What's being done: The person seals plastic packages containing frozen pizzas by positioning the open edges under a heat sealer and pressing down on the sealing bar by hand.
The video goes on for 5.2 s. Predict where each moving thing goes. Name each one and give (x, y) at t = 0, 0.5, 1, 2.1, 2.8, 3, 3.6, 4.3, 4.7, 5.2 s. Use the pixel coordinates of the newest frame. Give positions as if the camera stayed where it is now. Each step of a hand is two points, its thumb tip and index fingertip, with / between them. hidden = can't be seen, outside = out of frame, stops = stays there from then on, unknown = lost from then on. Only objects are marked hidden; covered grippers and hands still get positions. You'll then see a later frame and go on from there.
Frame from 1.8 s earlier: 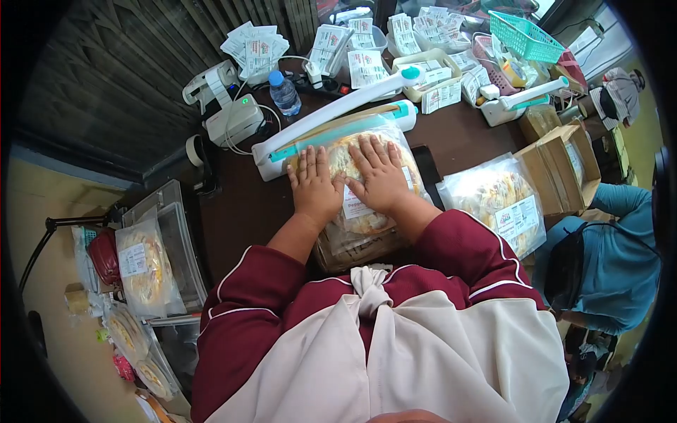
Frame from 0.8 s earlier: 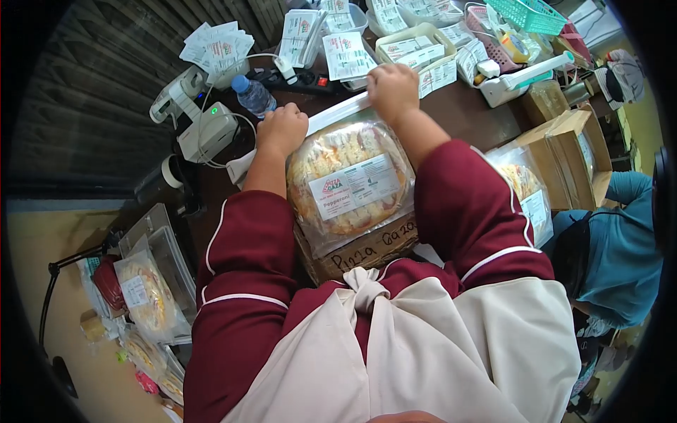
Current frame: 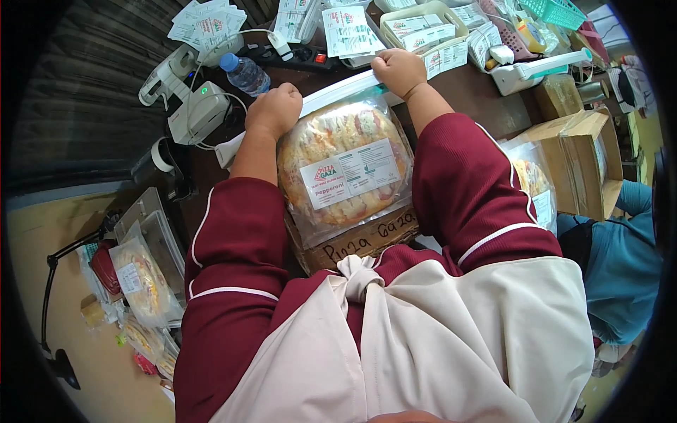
bagged frozen pizza: (344, 167) (344, 167) (344, 167) (472, 228) (509, 206) (502, 196) (515, 194) stops
bagged frozen pizza: (142, 281) (142, 281) (142, 281) (142, 281) (142, 281) (142, 281) (142, 287) (251, 300) (333, 219) (344, 194)
white and teal heat sealer bar: (323, 97) (323, 97) (328, 95) (303, 85) stops
left hand: (291, 92)/(292, 94) (291, 92)/(292, 95) (290, 92)/(289, 97) (430, 269)/(440, 251) (320, 260)/(335, 252) (201, 277)/(211, 264) (164, 321)/(169, 316) (164, 348)/(167, 322) (238, 225)/(238, 215) (319, 203)/(292, 171)
right hand: (375, 61)/(379, 66) (376, 61)/(378, 65) (377, 61)/(377, 64) (531, 252)/(538, 234) (513, 230)/(526, 208) (515, 224)/(525, 204) (454, 224)/(461, 196) (340, 295)/(339, 253) (396, 175)/(390, 173) (327, 210)/(328, 171)

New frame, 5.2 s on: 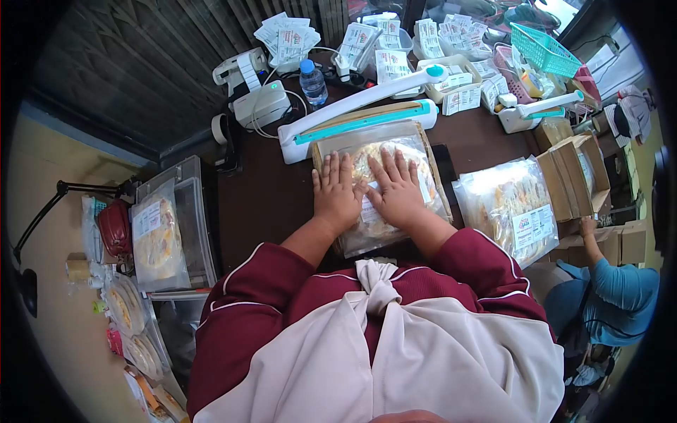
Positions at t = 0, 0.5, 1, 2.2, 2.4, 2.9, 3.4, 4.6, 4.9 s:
bagged frozen pizza: (379, 187) (375, 161) (373, 164) (373, 164) (373, 164) (373, 164) (372, 159) (513, 216) (509, 212)
white and teal heat sealer bar: (363, 98) (367, 99) (366, 112) (367, 113) (368, 112) (368, 112) (360, 96) stops
left hand: (362, 182)/(344, 154) (335, 98)/(329, 104) (339, 104)/(332, 106) (339, 104)/(336, 109) (340, 104)/(336, 109) (340, 103)/(334, 109) (318, 139)/(305, 131) (367, 209)/(374, 209) (187, 246)/(201, 244)
right hand: (368, 187)/(374, 157) (358, 154)/(363, 124) (386, 93)/(392, 94) (412, 91)/(412, 93) (411, 90)/(411, 94) (410, 87)/(410, 91) (413, 138)/(422, 136) (529, 221)/(538, 200) (546, 203)/(546, 192)

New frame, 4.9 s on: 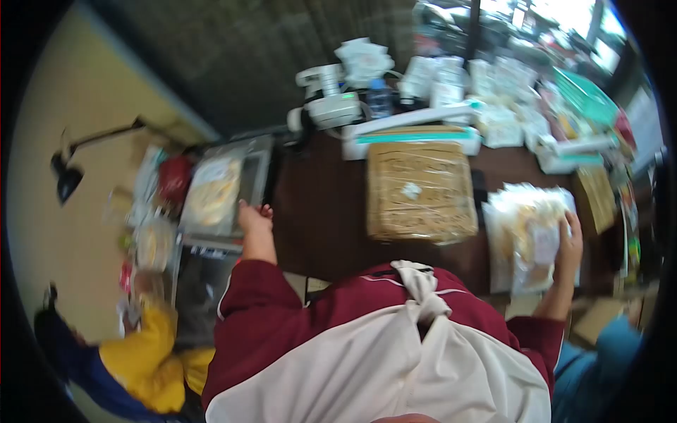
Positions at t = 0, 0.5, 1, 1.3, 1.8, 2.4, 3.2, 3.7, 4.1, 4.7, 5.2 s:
bagged frozen pizza: (214, 192) (213, 194) (260, 181) (397, 213) (414, 216) (418, 207) (420, 171) (422, 169) (420, 175) stops
white and teal heat sealer bar: (413, 116) (413, 116) (413, 116) (413, 116) (413, 116) (413, 116) (413, 116) (418, 123) (415, 131) stops
left hand: (240, 200)/(252, 204) (221, 206)/(232, 205) (222, 160)/(230, 154) (340, 176)/(348, 177) (370, 182)/(376, 183) (396, 194)/(395, 169) (397, 159)/(386, 137) (400, 111)/(395, 116) (398, 117)/(394, 121) stops
right hand: (563, 221)/(565, 213) (483, 201)/(484, 184) (444, 217)/(445, 196) (451, 197)/(445, 193) (470, 191)/(464, 194) (406, 201)/(419, 176) (404, 163)/(416, 139) (402, 157)/(414, 135) (423, 127)/(427, 130) (462, 116)/(462, 121) (461, 115)/(461, 119)

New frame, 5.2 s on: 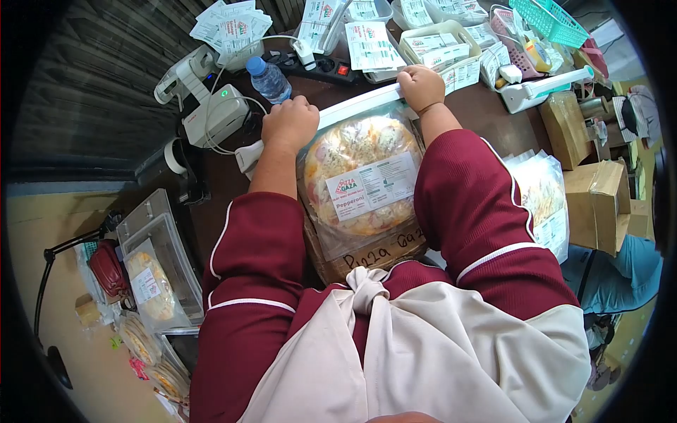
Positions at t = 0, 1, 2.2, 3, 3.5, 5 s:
bagged frozen pizza: (363, 178) (363, 178) (523, 246) (527, 225) (534, 216) (534, 216)
bagged frozen pizza: (152, 286) (152, 286) (152, 286) (152, 286) (152, 289) (373, 215)
white and teal heat sealer bar: (336, 112) (337, 111) (332, 94) stops
left hand: (307, 105)/(301, 108) (315, 103)/(308, 99) (477, 320)/(493, 283) (211, 260)/(219, 254) (172, 308)/(179, 297) (350, 217)/(327, 184)
right hand: (402, 73)/(400, 75) (404, 66)/(406, 62) (581, 274)/(587, 237) (559, 247)/(570, 222) (506, 293)/(512, 264) (355, 217)/(366, 175)

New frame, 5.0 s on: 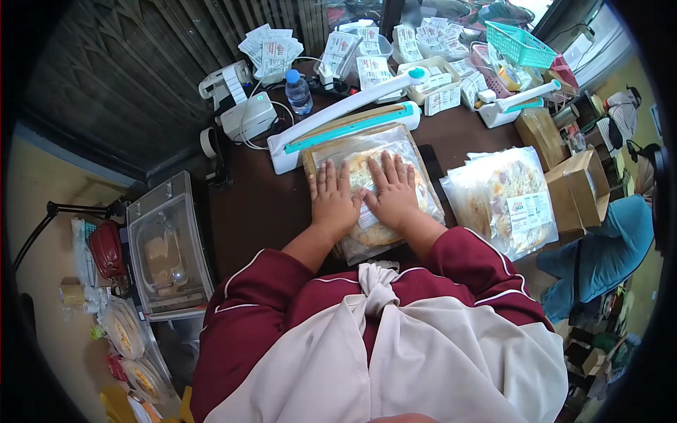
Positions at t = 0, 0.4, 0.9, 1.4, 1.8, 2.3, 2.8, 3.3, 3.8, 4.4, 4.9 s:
bagged frozen pizza: (378, 192) (368, 171) (369, 168) (367, 168) (367, 168) (367, 168) (367, 168) (367, 168) (367, 164) (371, 224) (530, 215)
white and teal heat sealer bar: (348, 104) (348, 104) (349, 118) (349, 119) (349, 120) (350, 120) (349, 121) (350, 119) (349, 104) stops
left hand: (359, 190)/(343, 162) (349, 159)/(326, 134) (327, 109)/(321, 109) stops
right hand: (364, 190)/(373, 157) (357, 164)/(366, 132) (349, 151)/(360, 123) (395, 88)/(400, 89) (398, 95)/(400, 101) (400, 94)/(397, 97) (399, 94)/(397, 97) (399, 93)/(398, 96) (404, 103)/(412, 114) (412, 216)/(421, 197) (524, 220)/(528, 191)

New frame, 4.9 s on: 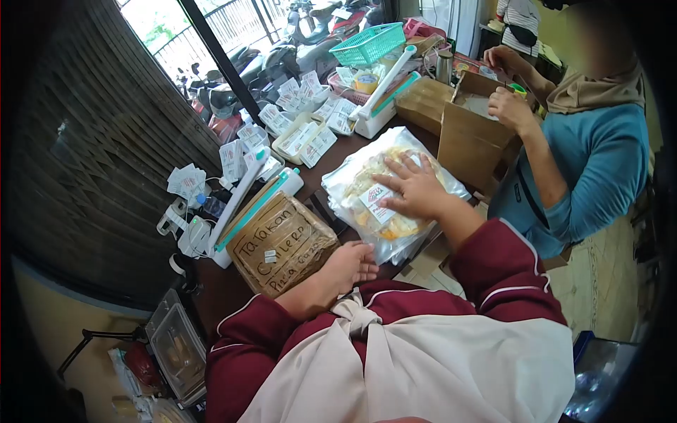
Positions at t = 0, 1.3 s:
bagged frozen pizza: (394, 192) (354, 228)
left hand: (371, 248)/(369, 248) (283, 349)/(291, 347)
right hand: (381, 204)/(378, 175) (332, 295)/(318, 267)

